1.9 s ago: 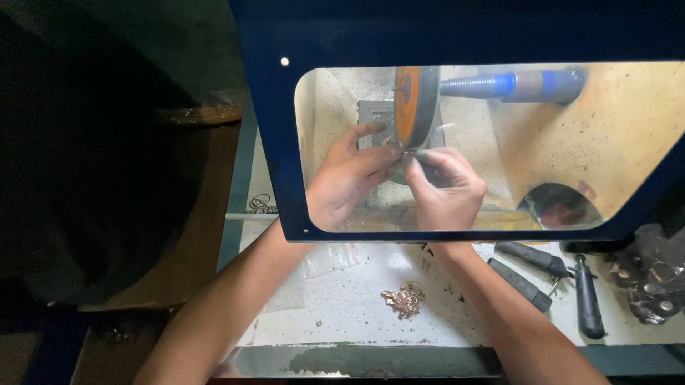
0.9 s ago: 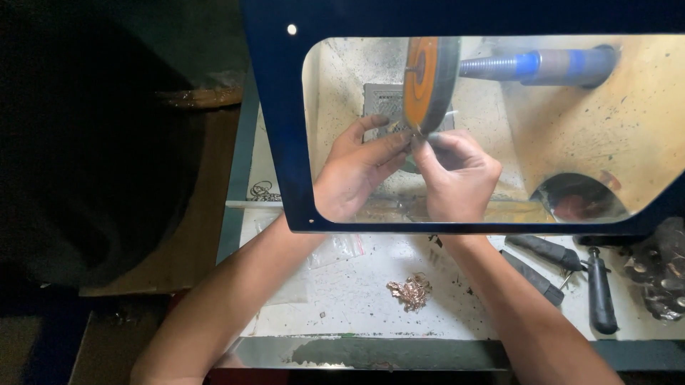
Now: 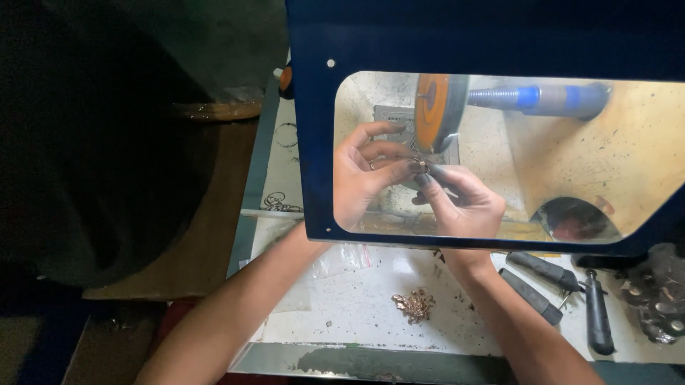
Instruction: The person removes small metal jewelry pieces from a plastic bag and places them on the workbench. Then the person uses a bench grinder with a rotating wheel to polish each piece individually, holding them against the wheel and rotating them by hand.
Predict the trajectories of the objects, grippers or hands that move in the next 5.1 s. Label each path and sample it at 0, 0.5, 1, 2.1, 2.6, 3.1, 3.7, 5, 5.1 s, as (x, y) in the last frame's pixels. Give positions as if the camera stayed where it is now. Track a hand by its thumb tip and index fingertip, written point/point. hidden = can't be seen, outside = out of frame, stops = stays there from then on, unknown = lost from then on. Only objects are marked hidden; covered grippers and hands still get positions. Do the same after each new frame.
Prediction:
small metal jewelry piece: (422, 165) (421, 170) (415, 176) (421, 170) (416, 170) (409, 173) (407, 175) (423, 156) (423, 156)
left hand: (418, 166)/(403, 125) (416, 164)/(409, 125) (415, 167)/(416, 133) (422, 171)/(423, 158) (415, 173)/(417, 163) (404, 171)/(407, 158) (400, 176)/(403, 160) (424, 159)/(421, 149) (422, 160)/(418, 149)
right hand: (418, 173)/(423, 167) (417, 175)/(427, 170) (413, 178)/(422, 177) (423, 174)/(423, 171) (417, 175)/(420, 168) (416, 177)/(418, 171) (416, 176)/(416, 173) (420, 159)/(423, 157) (420, 160)/(421, 158)

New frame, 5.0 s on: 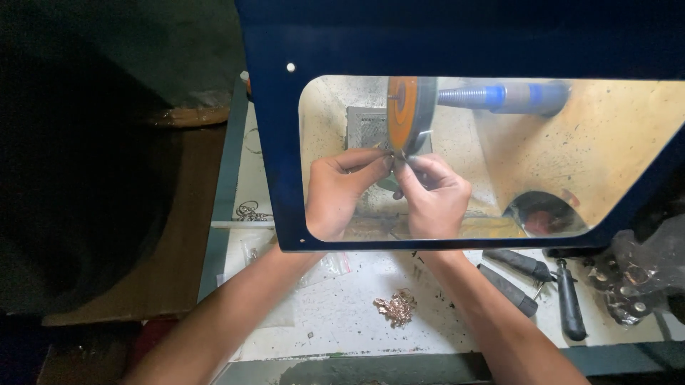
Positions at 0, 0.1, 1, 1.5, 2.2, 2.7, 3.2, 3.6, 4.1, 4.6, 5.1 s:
small metal jewelry piece: (397, 156) (397, 156) (394, 168) (397, 159) (396, 155) (397, 157) (403, 182) (419, 265) (435, 299) (432, 297) (444, 321)
left hand: (399, 159)/(395, 149) (396, 160)/(392, 149) (391, 167)/(390, 159) (395, 159)/(400, 159) (394, 157)/(404, 155) (393, 159)/(401, 155) (400, 178)/(401, 174) (373, 152)/(391, 169) (373, 154)/(391, 169) (377, 155)/(392, 173) (376, 160)/(392, 173)
right hand: (395, 159)/(397, 156) (394, 160)/(395, 158) (394, 174)/(401, 167) (394, 165)/(395, 159) (397, 158)/(396, 157) (394, 159)/(393, 159) (412, 185)/(410, 179) (426, 274)/(420, 258) (489, 306)/(482, 295) (438, 309)/(443, 279) (482, 324)/(491, 304)

